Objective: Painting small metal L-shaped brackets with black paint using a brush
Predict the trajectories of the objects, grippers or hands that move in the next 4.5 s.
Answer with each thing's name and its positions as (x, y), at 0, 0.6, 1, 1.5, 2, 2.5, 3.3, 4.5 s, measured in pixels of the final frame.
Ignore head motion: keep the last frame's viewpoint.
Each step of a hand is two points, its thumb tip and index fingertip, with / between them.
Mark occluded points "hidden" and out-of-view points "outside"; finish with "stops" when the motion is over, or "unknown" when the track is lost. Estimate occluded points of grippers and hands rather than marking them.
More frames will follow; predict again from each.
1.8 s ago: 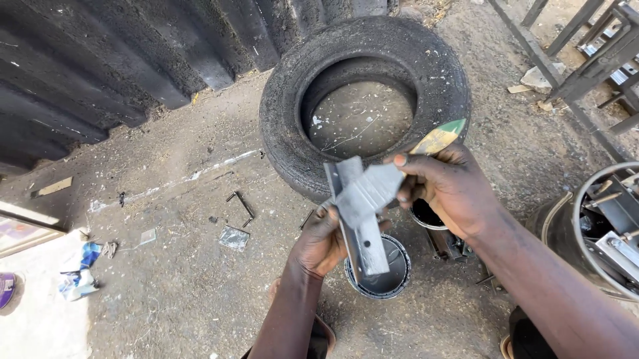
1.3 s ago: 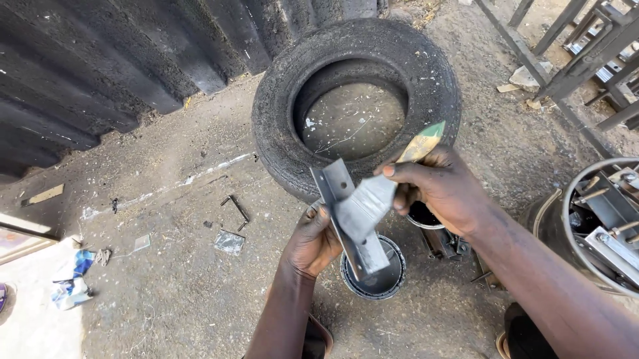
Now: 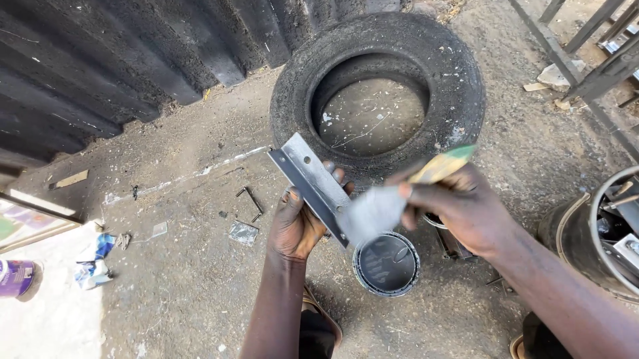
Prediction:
paintbrush with yellow and green handle: (407, 191) (383, 213) (384, 230) (394, 195) (413, 162) (396, 228) (417, 169) (491, 174)
grey painted angle bracket: (313, 189) (303, 182) (301, 183) (314, 187) (378, 217) (343, 190) (379, 217) (277, 254)
left hand: (296, 187)/(315, 164) (284, 186)/(303, 162) (282, 184)/(301, 160) (295, 186)/(314, 163) (371, 207)/(376, 188) (334, 179)/(337, 172) (373, 204)/(371, 194) (287, 234)/(273, 231)
right hand: (404, 192)/(388, 184) (380, 217)/(365, 209) (381, 233)/(370, 230) (394, 203)/(375, 181) (406, 176)/(397, 163) (397, 237)/(378, 224) (413, 180)/(407, 170) (476, 174)/(476, 161)

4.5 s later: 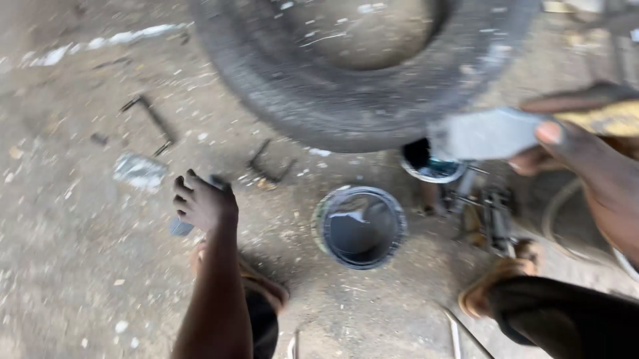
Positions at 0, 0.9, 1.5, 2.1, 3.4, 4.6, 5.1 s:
paintbrush with yellow and green handle: (554, 130) outside outside (556, 134) (354, 215) outside outside
rusty angle bracket: (431, 197) (430, 184) (372, 205) (228, 223) (158, 179) (384, 164) (325, 181)
metal clamp piece with long bolts: hidden (436, 188) (392, 215) (270, 224) (171, 171) (415, 162) (335, 188)
left hand: (212, 179)/(190, 174) (456, 191)/(438, 197) (363, 151)/(397, 173) (97, 210)/(265, 153) (22, 165)/(140, 147) (353, 114)/(395, 133) (310, 157)/(320, 169)
right hand: (537, 128)/(528, 104) outside outside (538, 127)/(501, 124) (349, 214)/(355, 223) outside outside/(614, 96)

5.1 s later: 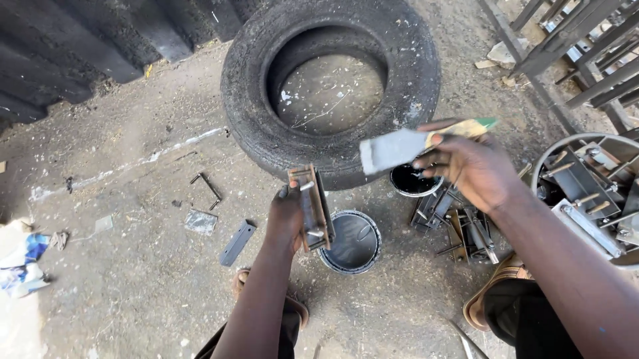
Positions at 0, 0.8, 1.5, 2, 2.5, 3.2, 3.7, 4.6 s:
paintbrush with yellow and green handle: (427, 140) (375, 233) (386, 232) (379, 153) (382, 160) (361, 144) stops
rusty angle bracket: (312, 207) (295, 224) (306, 217) (299, 205) (289, 201) (292, 201) (273, 199) (264, 181)
metal clamp piece with long bolts: (316, 209) (302, 228) (320, 215) (309, 199) (301, 198) (303, 197) (308, 193) (283, 195)
left hand: (295, 190)/(305, 198) (294, 198)/(299, 206) (310, 212)/(309, 212) (291, 198)/(295, 207) (279, 194)/(282, 204) (282, 193)/(288, 202) (280, 194)/(273, 201) (261, 191)/(267, 177)
right hand: (433, 144)/(419, 130) (379, 238)/(378, 234) (392, 230)/(390, 233) (393, 158)/(387, 161) (404, 159)/(397, 170) (362, 160)/(361, 172) (309, 202)/(309, 200) (257, 209)/(277, 203)

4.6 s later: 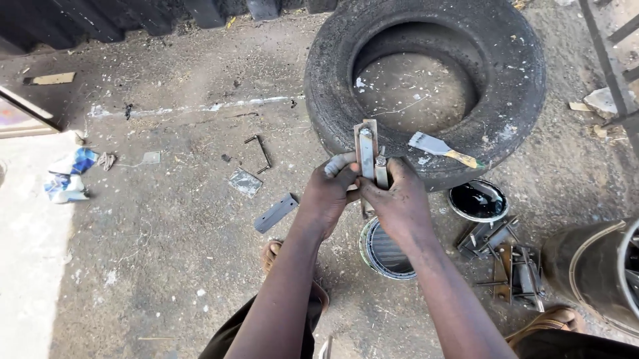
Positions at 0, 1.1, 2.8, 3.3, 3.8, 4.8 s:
paintbrush with yellow and green handle: (444, 151) (444, 151) (444, 151) (444, 151) (444, 151) (570, 184)
rusty angle bracket: (366, 158) (351, 157) hidden (94, 152) (223, 163) (433, 182)
metal clamp piece with long bolts: (379, 177) (375, 192) (379, 318) stops
short dark U-bolt: hidden hidden (316, 176) (261, 199) stops
wide dark U-bolt: (260, 153) (260, 153) (260, 153) (267, 146) (245, 191) (245, 191)
left hand: (362, 166)/(369, 154) (334, 173)/(337, 166) unknown
right hand: (353, 183)/(372, 184) (369, 213)/(372, 201) (317, 190)/(315, 185) (281, 168)/(277, 162) (379, 149)/(380, 142) (609, 165)/(596, 170)

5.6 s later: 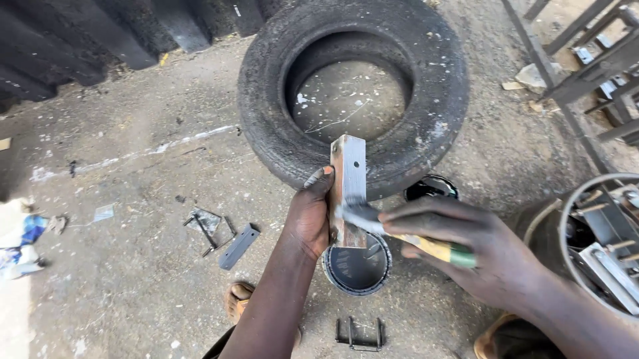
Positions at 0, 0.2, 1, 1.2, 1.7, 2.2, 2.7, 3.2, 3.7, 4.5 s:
paintbrush with yellow and green handle: (404, 234) (432, 177) (462, 154) (385, 244) (416, 184) (467, 158) (436, 179) (455, 157) (411, 209) (415, 209)
rusty angle bracket: (348, 191) (358, 216) (359, 207) (326, 182) (341, 190) (344, 199) (377, 206) (376, 206) (362, 189) (361, 190)
left hand: (335, 171)/(349, 172) (347, 186)/(365, 189) (348, 182)/(361, 186) (310, 167)/(323, 164) (322, 170)/(334, 169) (349, 205)/(348, 191) (382, 218)/(382, 201) (376, 217)/(379, 201) (328, 165)/(360, 175) (332, 167)/(351, 179)
right hand: (416, 245)/(393, 223) (447, 186)/(425, 176) (457, 178)/(439, 147) (401, 255)/(376, 237) (422, 202)/(401, 179) (473, 155)/(470, 153) (429, 186)/(415, 171) (441, 165)/(431, 148) (402, 207)/(379, 194) (413, 225)/(391, 204)

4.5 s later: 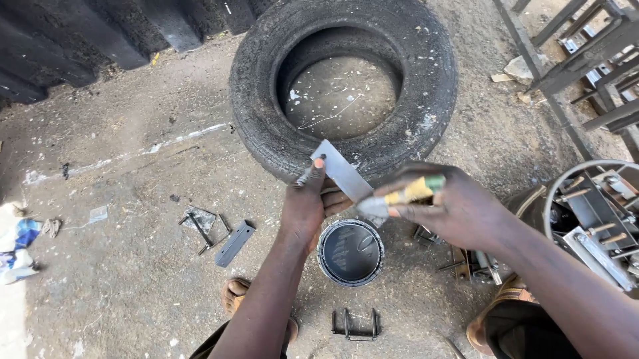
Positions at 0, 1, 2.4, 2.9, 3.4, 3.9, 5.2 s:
paintbrush with yellow and green handle: (397, 197) (405, 184) (415, 225) (433, 172) (444, 147) (444, 192) (406, 200)
rusty angle bracket: (348, 182) (333, 174) (329, 200) (375, 221) (385, 225) (370, 209) (375, 211)
left hand: (320, 161)/(339, 172) (295, 155)/(306, 164) (306, 168)/(321, 176) (372, 228)/(384, 198) (387, 238)/(396, 208) (359, 201)/(366, 190) (394, 209)/(364, 192)
right hand: (399, 214)/(377, 195) (395, 193)/(385, 175) (411, 242)/(392, 234) (432, 176)/(420, 168) (439, 160)/(431, 150) (421, 177)/(408, 178) (385, 193)/(379, 198)

